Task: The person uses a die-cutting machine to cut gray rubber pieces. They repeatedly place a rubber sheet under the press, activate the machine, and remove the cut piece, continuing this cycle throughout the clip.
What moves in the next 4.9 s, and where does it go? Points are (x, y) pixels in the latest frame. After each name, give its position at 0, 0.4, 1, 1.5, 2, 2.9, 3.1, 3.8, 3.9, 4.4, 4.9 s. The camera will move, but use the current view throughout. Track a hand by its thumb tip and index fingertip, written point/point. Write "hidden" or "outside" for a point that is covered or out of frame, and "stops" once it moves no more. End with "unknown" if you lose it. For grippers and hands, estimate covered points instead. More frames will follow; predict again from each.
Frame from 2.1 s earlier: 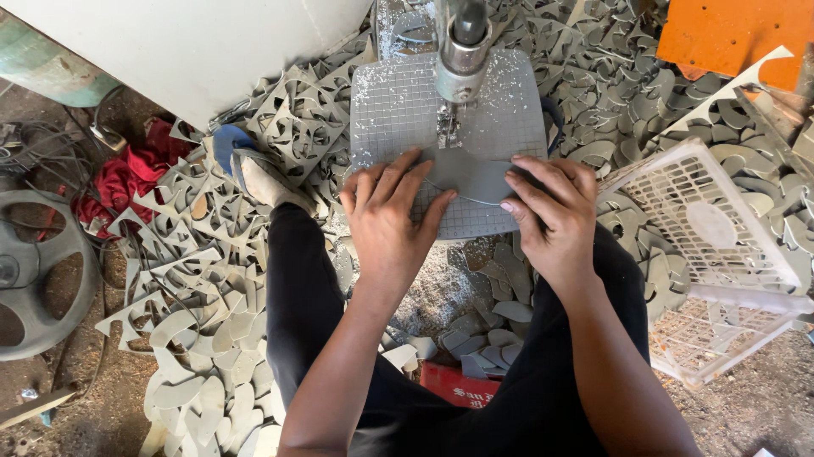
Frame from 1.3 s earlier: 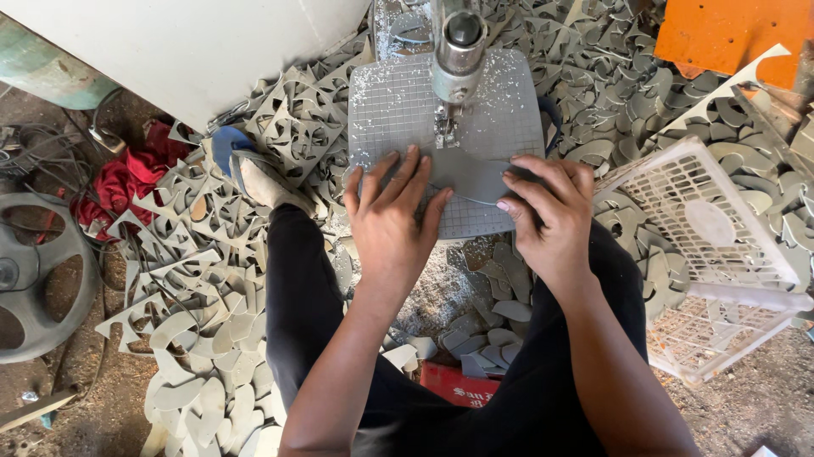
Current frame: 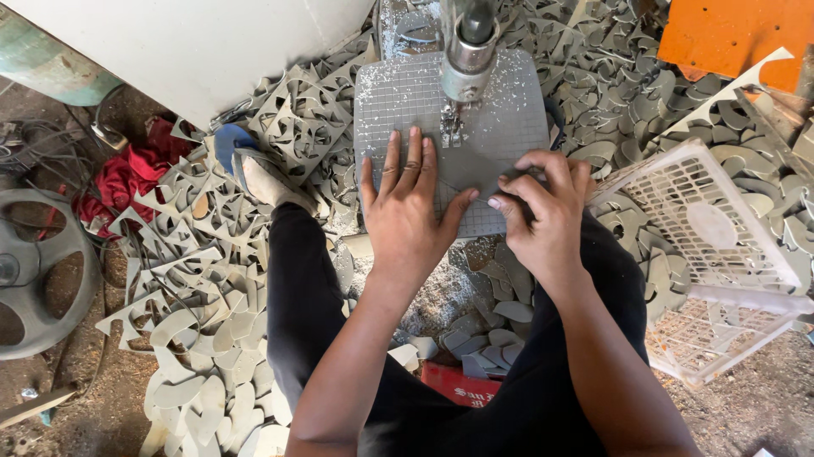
curved gray rubber piece: (468, 170) (464, 169) (463, 165) (459, 163) (456, 161) (456, 155) (457, 156) (454, 156) (454, 153) (459, 162) (453, 158)
left hand: (473, 191)/(425, 141) (476, 193)/(422, 134) (465, 187)/(423, 124) (460, 183)/(424, 115) (458, 176)/(426, 106) (451, 161)/(431, 103) (445, 159)/(432, 105) (438, 152)/(430, 109) (454, 160)/(428, 109) (479, 213)/(426, 140) (466, 210)/(423, 143)
right hand: (493, 198)/(503, 192) (487, 196)/(498, 191) (482, 195)/(494, 190) (477, 193)/(490, 191) (471, 191)/(486, 193) (465, 184)/(481, 181) (458, 180)/(477, 180) (448, 180)/(466, 176) (462, 186)/(471, 180) (496, 161)/(483, 122) (491, 160)/(483, 121)

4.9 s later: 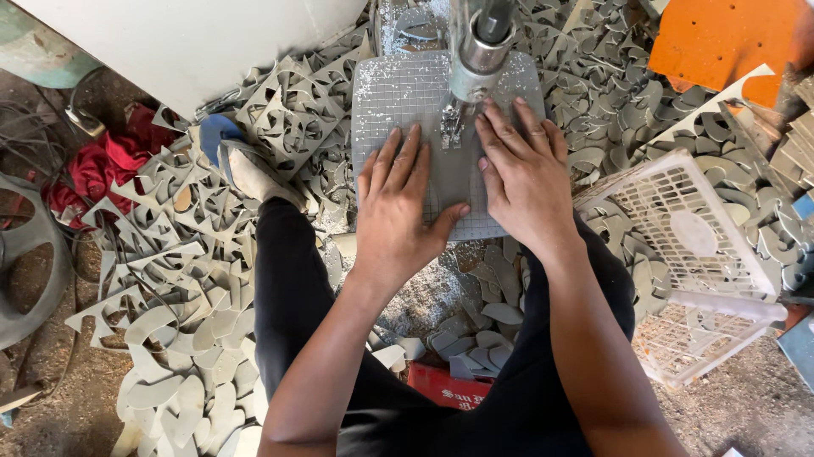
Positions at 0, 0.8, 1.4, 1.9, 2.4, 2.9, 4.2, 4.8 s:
curved gray rubber piece: (450, 159) (445, 150) (442, 143) (440, 139) (441, 134) (442, 129) (448, 103) (397, 67)
left hand: (462, 212)/(421, 143) (445, 205)/(420, 145) (431, 197)/(413, 145) (421, 187)/(404, 141) (409, 172)/(397, 133) (404, 157)/(392, 121) (391, 129)/(418, 98) (389, 157)/(385, 127)
right hand: (488, 163)/(481, 122) (486, 162)/(483, 124) (488, 159)/(484, 133) (491, 164)/(485, 136) (492, 170)/(485, 145) (492, 177)/(485, 152) (479, 178)/(486, 138) (577, 142)/(619, 100)

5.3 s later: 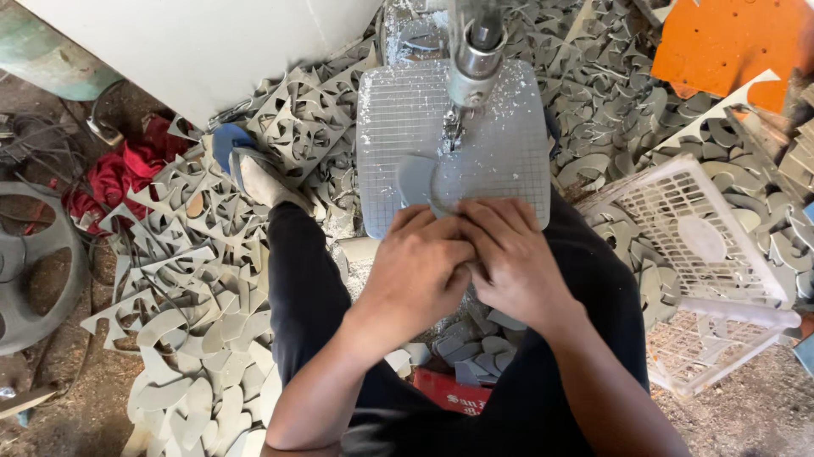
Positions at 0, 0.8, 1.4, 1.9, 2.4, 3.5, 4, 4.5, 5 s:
curved gray rubber piece: hidden hidden hidden hidden (481, 331) (474, 192) (467, 192) (467, 184) (467, 181)
left hand: (461, 268)/(471, 260) (472, 332)/(465, 337) (460, 323)/(452, 302) (446, 306)/(444, 303) (469, 321)/(468, 318) (431, 191)/(415, 159) (460, 222)/(420, 162) (465, 208)/(428, 151) (466, 208)/(431, 150)
right hand: (463, 257)/(456, 218) (529, 178)/(563, 123) (494, 153)/(528, 108) (490, 154)/(525, 105) (490, 158)/(525, 110) (505, 213)/(520, 159) (495, 221)/(501, 180) (499, 215)/(506, 173) (498, 214)/(508, 172)

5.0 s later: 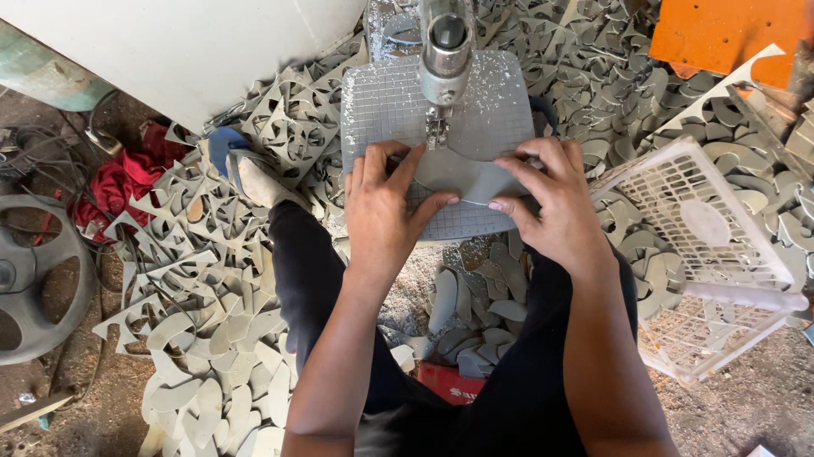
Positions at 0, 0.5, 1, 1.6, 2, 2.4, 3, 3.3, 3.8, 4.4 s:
curved gray rubber piece: (458, 176) (460, 175) (460, 172) (459, 171) (455, 168) (454, 166) (452, 166) (451, 163) stops
left hand: (458, 204)/(419, 147) (454, 200)/(421, 147) (448, 199)/(424, 143) (444, 195)/(426, 136) (439, 192)/(421, 130) (436, 187)/(414, 127) (453, 189)/(408, 134) (453, 183)/(411, 132) (451, 177)/(410, 124) (447, 173)/(417, 114)
right hand: (491, 208)/(500, 165) (490, 205)/(500, 163) (487, 202)/(499, 162) (478, 204)/(501, 170) (474, 202)/(498, 172) (467, 202)/(492, 172) (464, 196)/(490, 172) (460, 195)/(487, 171) (454, 191)/(483, 168) (447, 188)/(479, 167)

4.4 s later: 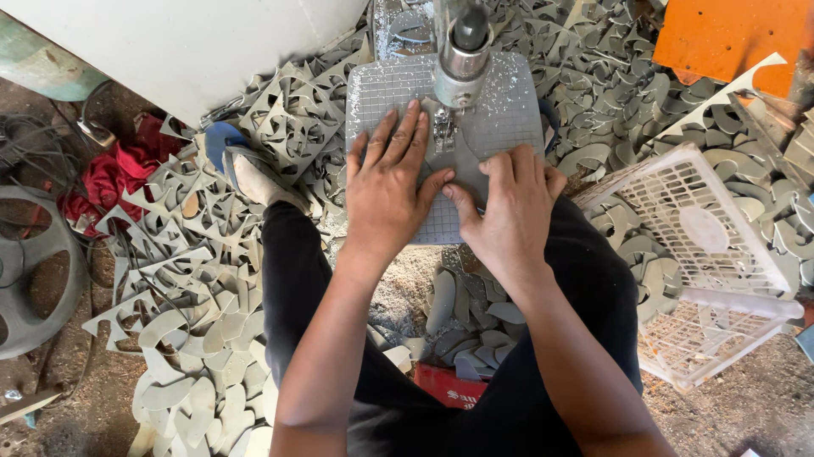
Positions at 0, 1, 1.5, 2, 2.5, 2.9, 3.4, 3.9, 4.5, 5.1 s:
curved gray rubber piece: (454, 160) (457, 167) (454, 163) (451, 161) (447, 157) (442, 153) (441, 149) (439, 146) (441, 141) (442, 135)
left hand: (451, 175)/(422, 114) (446, 172)/(425, 113) (443, 166)/(424, 109) (439, 161)/(405, 112) (452, 204)/(421, 141) (437, 199)/(421, 133) (427, 184)/(417, 129) (437, 197)/(415, 139) (436, 193)/(411, 132) (420, 174)/(408, 131)
right hand: (450, 190)/(484, 170) (475, 232)/(488, 181) (468, 228)/(483, 181) (459, 225)/(478, 161) (454, 223)/(481, 124) (438, 221)/(480, 128) (420, 210)/(477, 131) (420, 211)/(475, 130) (465, 203)/(482, 137) (472, 200)/(485, 146)

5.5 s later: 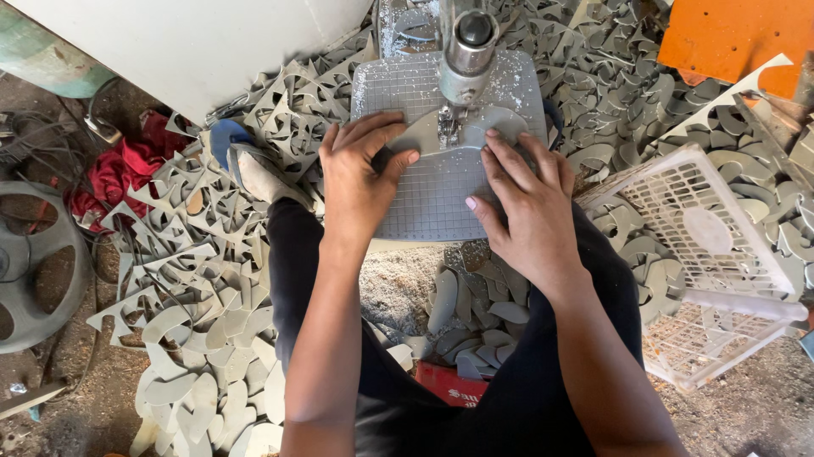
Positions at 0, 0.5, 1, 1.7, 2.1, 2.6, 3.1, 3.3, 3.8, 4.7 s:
curved gray rubber piece: (449, 131) (450, 125) (451, 102) (375, 179) (664, 245) hidden hidden hidden hidden hidden
curved gray rubber piece: (443, 301) (443, 301) (443, 301) (443, 301) (443, 301) hidden hidden hidden (446, 208) (572, 158)
left hand: (418, 155)/(405, 125) (419, 141)/(401, 115) (419, 121)/(398, 96) (324, 197)/(314, 192) (445, 271)/(442, 216) (479, 303)/(452, 279) (476, 301)/(428, 261) (500, 332)/(498, 272) (468, 245)/(418, 158) (493, 251)/(476, 193)
right hand: (474, 201)/(488, 156) (468, 205)/(489, 159) (466, 195)/(488, 145) (520, 205)/(518, 173) (710, 278)/(706, 257) (520, 151)/(556, 100) (506, 164)/(533, 119) (498, 170)/(528, 118) (488, 263)/(485, 202) (586, 182)/(575, 203)

